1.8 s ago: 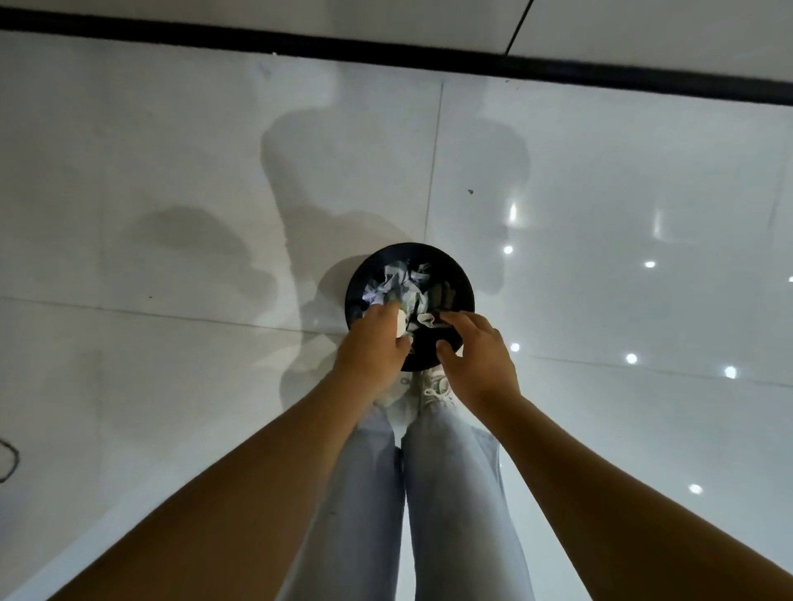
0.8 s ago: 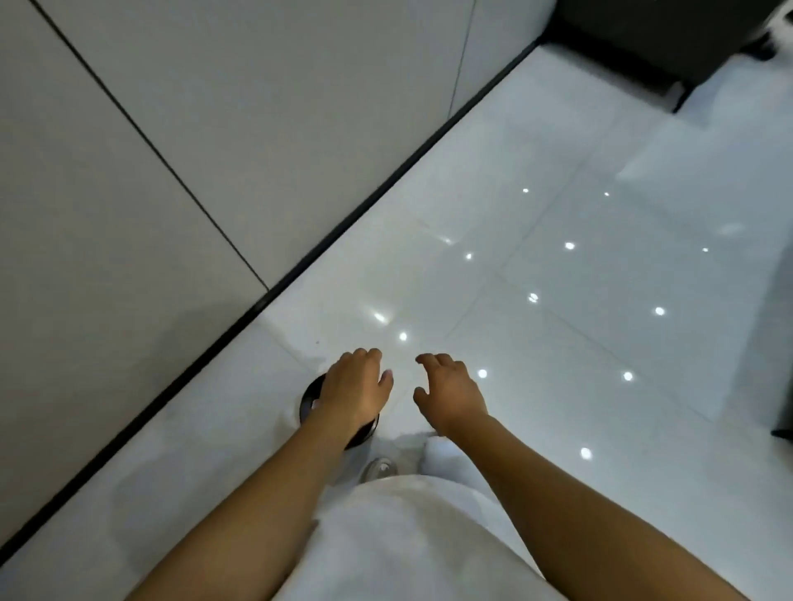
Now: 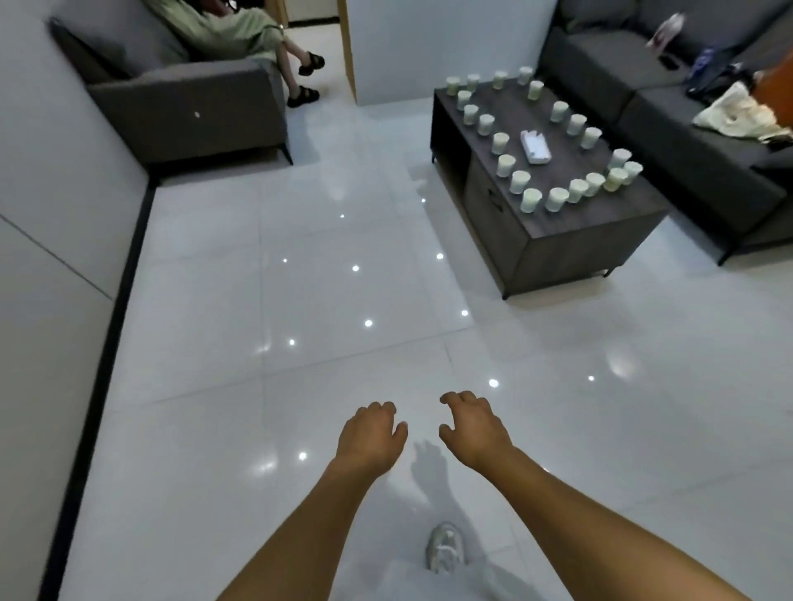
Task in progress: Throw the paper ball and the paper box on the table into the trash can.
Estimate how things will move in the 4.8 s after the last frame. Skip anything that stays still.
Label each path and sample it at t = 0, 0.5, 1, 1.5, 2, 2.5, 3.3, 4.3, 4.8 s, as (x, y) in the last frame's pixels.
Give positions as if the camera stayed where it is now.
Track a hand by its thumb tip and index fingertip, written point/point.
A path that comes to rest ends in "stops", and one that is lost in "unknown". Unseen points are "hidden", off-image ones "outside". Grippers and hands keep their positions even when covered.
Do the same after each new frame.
crumpled white paper ball: hidden hidden (463, 93) (463, 93) (463, 93) (463, 93) (463, 93) (466, 77) (475, 51)
left hand: (404, 416)/(392, 405) (490, 300)/(479, 299) (492, 177)/(484, 180) (502, 115)/(495, 121) (492, 74)/(488, 81) (474, 49)/(472, 55) (456, 56)/(454, 62) (456, 72)/(456, 75) (473, 49)/(479, 51)
right hand: (444, 420)/(442, 392) (520, 311)/(522, 296) (519, 197)/(524, 189) (524, 128)/(528, 126) (513, 92)/(518, 94) (495, 61)/(499, 64) (472, 60)/(476, 63) (466, 76)/(467, 77) (475, 50)/(477, 51)

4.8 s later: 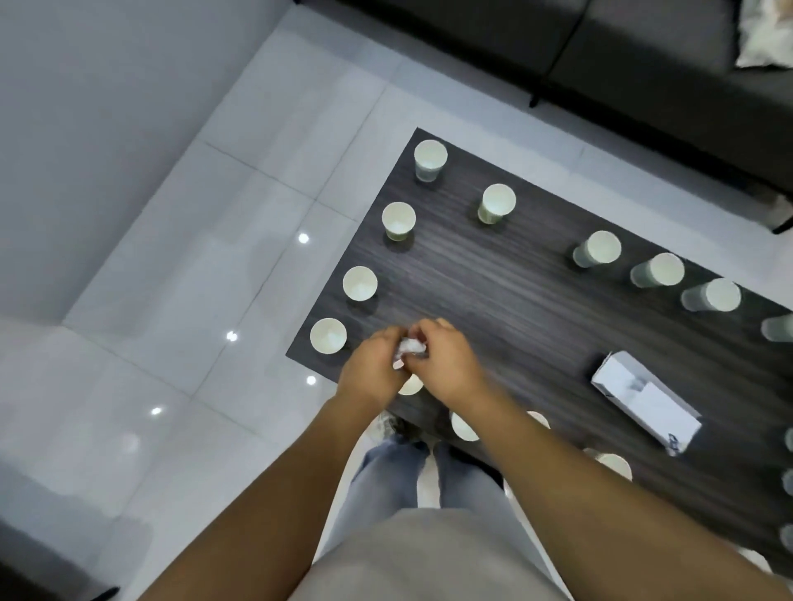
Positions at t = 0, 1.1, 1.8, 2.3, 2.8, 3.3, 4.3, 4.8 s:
crumpled white paper ball: (409, 349) (624, 397) (642, 402) outside outside outside outside outside
open white paper box: (647, 401) (638, 391) (648, 414) outside outside outside outside outside
left hand: (410, 364)/(413, 337) (628, 399)/(622, 392) (645, 405)/(642, 396) outside outside outside outside outside
right hand: (409, 354)/(409, 341) (659, 410)/(680, 374) (667, 436)/(704, 392) outside outside outside outside outside

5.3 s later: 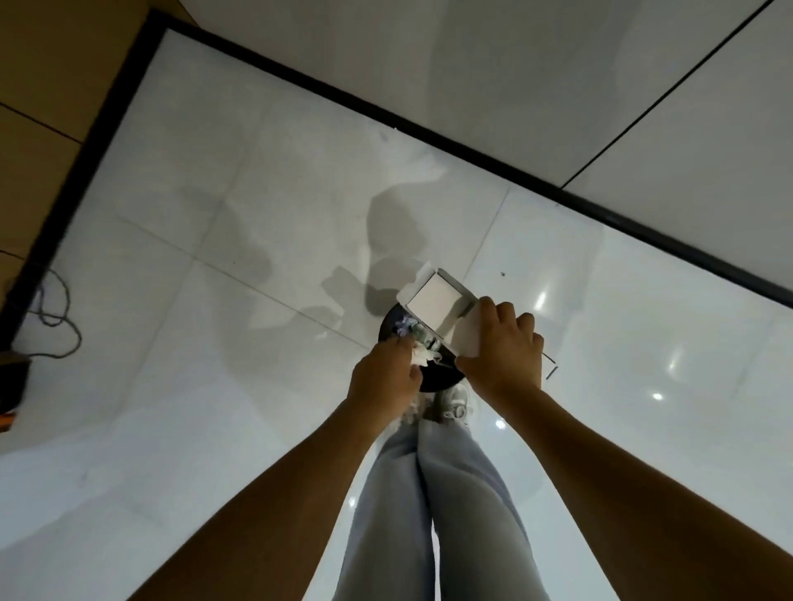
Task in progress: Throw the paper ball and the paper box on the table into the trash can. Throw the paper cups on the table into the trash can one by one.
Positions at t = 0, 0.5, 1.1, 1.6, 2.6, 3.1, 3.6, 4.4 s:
open white paper box: (458, 318) (458, 346) (424, 338) (432, 338) stops
left hand: (416, 357)/(411, 334) (424, 354)/(417, 342) (385, 346)/(378, 337) (384, 343)/(379, 331) outside outside outside outside
right hand: (459, 355)/(481, 304) (461, 372)/(476, 335) (421, 358)/(431, 320) (414, 356)/(429, 316) outside outside outside outside

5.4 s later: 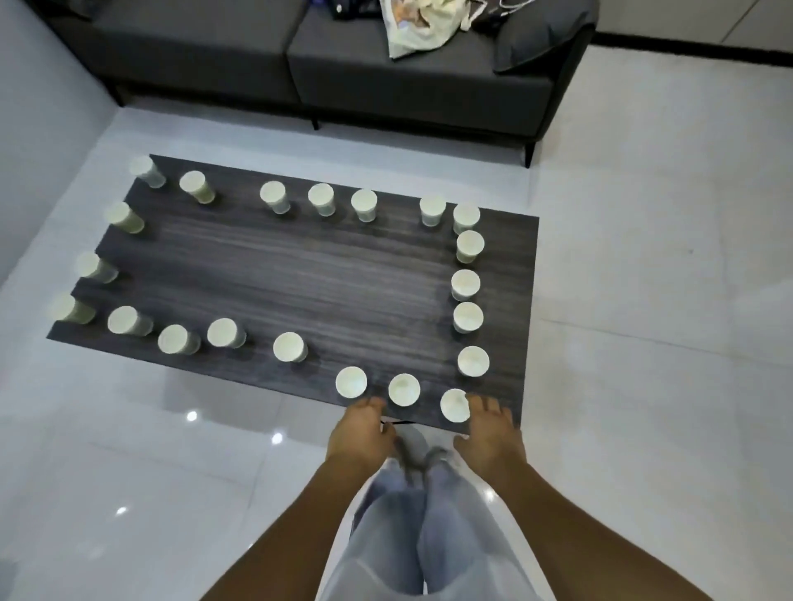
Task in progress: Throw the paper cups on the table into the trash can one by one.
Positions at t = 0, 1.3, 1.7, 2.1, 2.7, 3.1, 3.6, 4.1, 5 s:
white paper cup: (455, 405) (470, 407) (515, 462) outside outside outside hidden hidden outside
white paper cup: (404, 389) (433, 390) (474, 418) outside outside outside hidden hidden outside
left hand: (389, 419)/(385, 403) (440, 405)/(446, 371) (473, 435)/(489, 407) outside outside outside unknown
right hand: (457, 433)/(468, 395) (464, 421)/(478, 380) (502, 468)/(544, 437) outside outside outside unknown

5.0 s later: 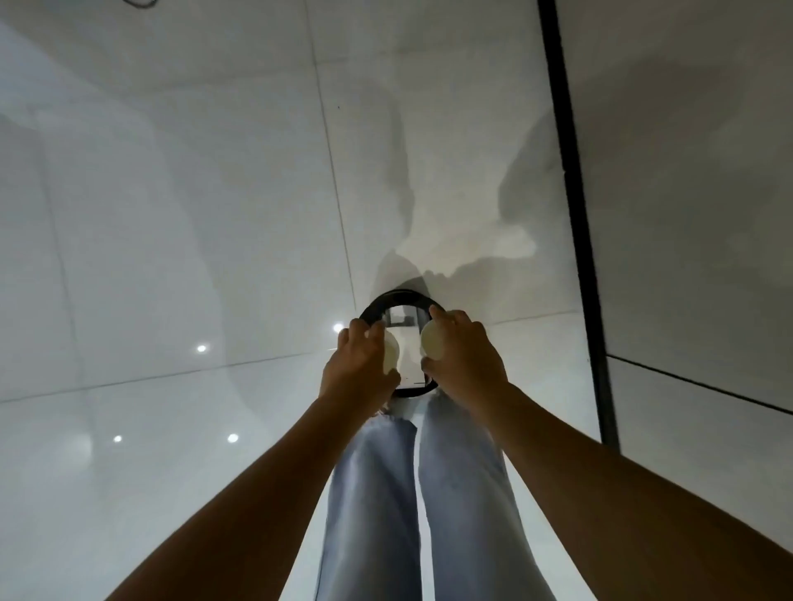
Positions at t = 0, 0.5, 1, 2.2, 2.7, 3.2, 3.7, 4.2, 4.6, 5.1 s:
white paper cup: (432, 340) (409, 319) stops
white paper cup: (389, 351) (395, 321) (385, 327) stops
left hand: (397, 369)/(381, 316) (403, 328)/(384, 298) (382, 343)/(366, 312) outside outside outside outside outside outside outside
right hand: (422, 356)/(433, 303) (400, 325)/(404, 288) (407, 334)/(405, 295) outside outside outside outside outside outside outside

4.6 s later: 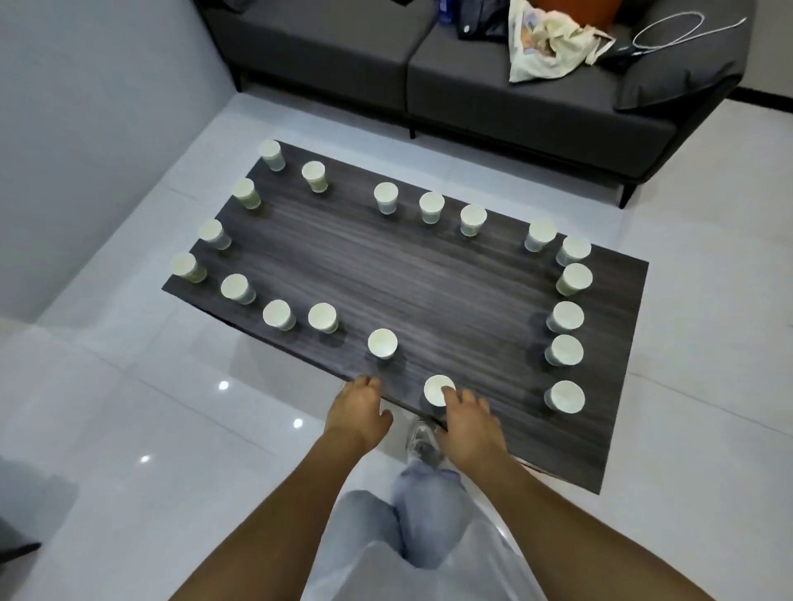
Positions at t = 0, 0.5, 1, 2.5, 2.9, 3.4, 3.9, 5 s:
white paper cup: (439, 390) (439, 390) (429, 388) outside outside outside hidden hidden
white paper cup: (382, 343) (382, 343) (394, 352) outside outside outside hidden hidden
left hand: (390, 406)/(380, 380) (390, 342)/(385, 318) (391, 361)/(404, 338) outside outside unknown
right hand: (439, 422)/(444, 386) (418, 383)/(434, 357) (415, 391)/(436, 373) outside outside unknown

